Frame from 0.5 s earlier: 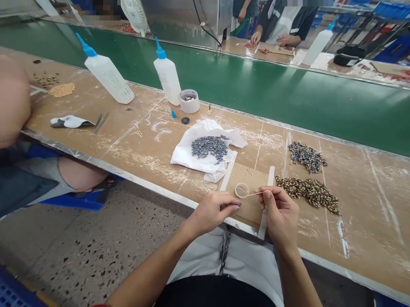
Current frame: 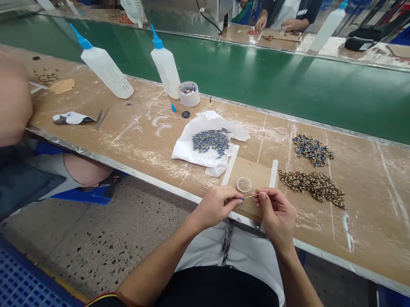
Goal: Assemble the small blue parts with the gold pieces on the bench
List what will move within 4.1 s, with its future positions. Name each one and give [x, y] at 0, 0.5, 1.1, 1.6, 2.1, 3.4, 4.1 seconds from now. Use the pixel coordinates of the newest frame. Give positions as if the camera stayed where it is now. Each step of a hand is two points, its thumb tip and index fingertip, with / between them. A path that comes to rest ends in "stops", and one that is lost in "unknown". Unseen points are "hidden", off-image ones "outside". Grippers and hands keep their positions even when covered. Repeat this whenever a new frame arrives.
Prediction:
thin wooden glue stick: [252, 196] [251, 197] [249, 198] [252, 185] [247, 184] stops
small blue part: [242, 200] [242, 199] [240, 199] [239, 199] [240, 197] [239, 201] [253, 215]
small gold piece: hidden hidden hidden hidden hidden [325, 204] [264, 220]
left hand: [241, 201]/[245, 202] [241, 200]/[245, 202] [240, 201]/[246, 202] [237, 201]/[242, 200] [237, 198]/[241, 201] [238, 202]/[240, 203] [250, 217]/[257, 217]
right hand: [261, 194]/[257, 193] [258, 196]/[255, 194] [256, 200]/[252, 199] [261, 186]/[257, 184] [341, 175]/[337, 174] [329, 206]/[325, 202] [272, 225]/[274, 223]

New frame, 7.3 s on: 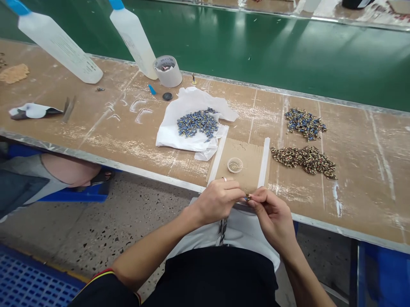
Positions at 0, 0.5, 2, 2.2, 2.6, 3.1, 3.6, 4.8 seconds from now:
small blue part: [247, 198] [243, 197] [320, 137] hidden hidden hidden hidden hidden
small gold piece: [249, 197] [246, 196] [322, 138] hidden hidden hidden hidden hidden
small blue part: hidden hidden hidden hidden hidden hidden [196, 127] [228, 186]
left hand: [244, 197]/[243, 202] [240, 194]/[238, 203] [197, 138]/[199, 131] [196, 136]/[197, 135] [194, 134]/[197, 134] [193, 134]/[196, 135] [194, 131]/[199, 134] [226, 188]/[230, 189]
right hand: [252, 201]/[254, 209] [249, 199]/[254, 209] [320, 142]/[318, 143] [324, 129]/[323, 132] [342, 176]/[342, 174] [348, 179]/[344, 178] [366, 181]/[362, 175] [239, 162]/[235, 167]

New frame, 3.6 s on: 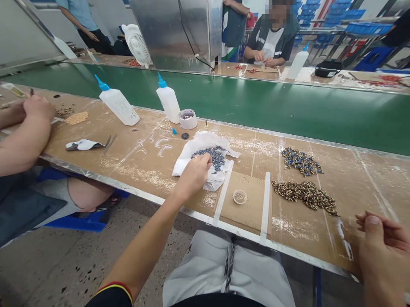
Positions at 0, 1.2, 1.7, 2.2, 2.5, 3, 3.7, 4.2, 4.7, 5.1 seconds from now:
thin wooden glue stick: [242, 198] [243, 197] [253, 206] [248, 208] [248, 209] [249, 199] [243, 195] stops
small blue part: [210, 161] [237, 215] [240, 212] stops
small gold piece: hidden hidden hidden hidden hidden hidden hidden [333, 195] [342, 207] [302, 213]
left hand: [209, 164]/[212, 167] [235, 217]/[239, 218] [240, 216]/[241, 215] [241, 217]/[243, 218] [240, 217]/[242, 218] [240, 216]/[242, 216] [236, 211]/[239, 212] stops
right hand: [370, 217]/[366, 212] [246, 193]/[243, 197] [261, 204]/[258, 205] [255, 207]/[253, 207] [254, 210]/[252, 209] [259, 201]/[256, 200] [342, 196]/[339, 196] [333, 195]/[339, 199] [349, 206]/[341, 204] [306, 214]/[302, 210]

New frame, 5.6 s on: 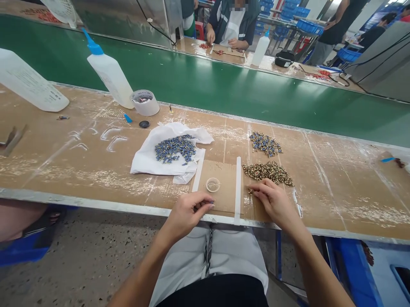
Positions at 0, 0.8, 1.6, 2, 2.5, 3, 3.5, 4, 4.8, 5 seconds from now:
small blue part: [213, 203] [223, 210] [229, 214] [232, 223] [232, 228] [230, 222] [227, 217] [227, 211] [227, 212] [231, 217]
small gold piece: [250, 191] [249, 191] [233, 213] [236, 220] [236, 226] [233, 220] [230, 216] [230, 209] [228, 210] [232, 215]
left hand: [211, 205]/[214, 205] [221, 212]/[226, 211] [228, 216]/[231, 218] [229, 220]/[229, 227] [227, 225]/[227, 237] [229, 222]/[230, 224] [225, 217]/[227, 220] [225, 210]/[224, 216] [224, 212]/[223, 219] [229, 217]/[226, 230]
right hand: [259, 190]/[250, 190] [253, 195]/[249, 194] [236, 217]/[236, 215] [239, 227]/[238, 226] [239, 230]/[242, 240] [237, 226]/[237, 228] [233, 219]/[232, 214] [232, 211]/[232, 215] [232, 212]/[231, 216] [241, 213]/[232, 205]

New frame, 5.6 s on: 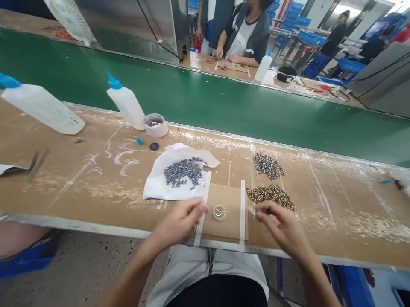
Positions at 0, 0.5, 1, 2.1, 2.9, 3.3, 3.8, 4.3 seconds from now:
thin wooden glue stick: [221, 212] [221, 212] [221, 212] [221, 212] [225, 214] [236, 223] [232, 225] [231, 228]
small blue part: hidden hidden hidden [213, 222] [220, 234] [222, 231] stops
left hand: [206, 204]/[207, 216] [183, 184]/[185, 179] [188, 182]/[192, 181] [210, 222]/[214, 224] [220, 237]/[221, 237] [222, 235]/[224, 235] stops
right hand: [259, 212]/[255, 211] [287, 170]/[291, 166] unknown

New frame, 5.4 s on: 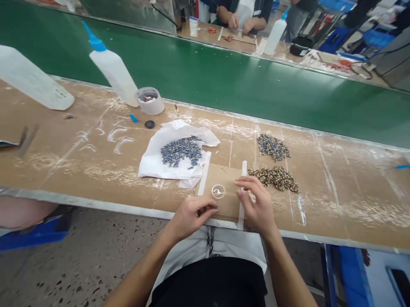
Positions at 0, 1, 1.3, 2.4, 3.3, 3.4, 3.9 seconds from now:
small blue part: [217, 208] [217, 206] [221, 211] [226, 220] [224, 220] [225, 221] [226, 225]
small gold piece: hidden [285, 166] [273, 192] [230, 220] [228, 219] [228, 220] [230, 222]
left hand: [215, 210]/[217, 212] [214, 209]/[216, 210] [220, 213]/[222, 214] [223, 221]/[227, 223] [219, 218]/[222, 224] [219, 218]/[221, 225] [218, 221]/[220, 233]
right hand: [243, 190]/[238, 185] [285, 166]/[286, 167] [275, 193]/[272, 188] [234, 223]/[232, 218] [229, 223]/[231, 224] [229, 223]/[231, 225] [232, 226]/[234, 234]

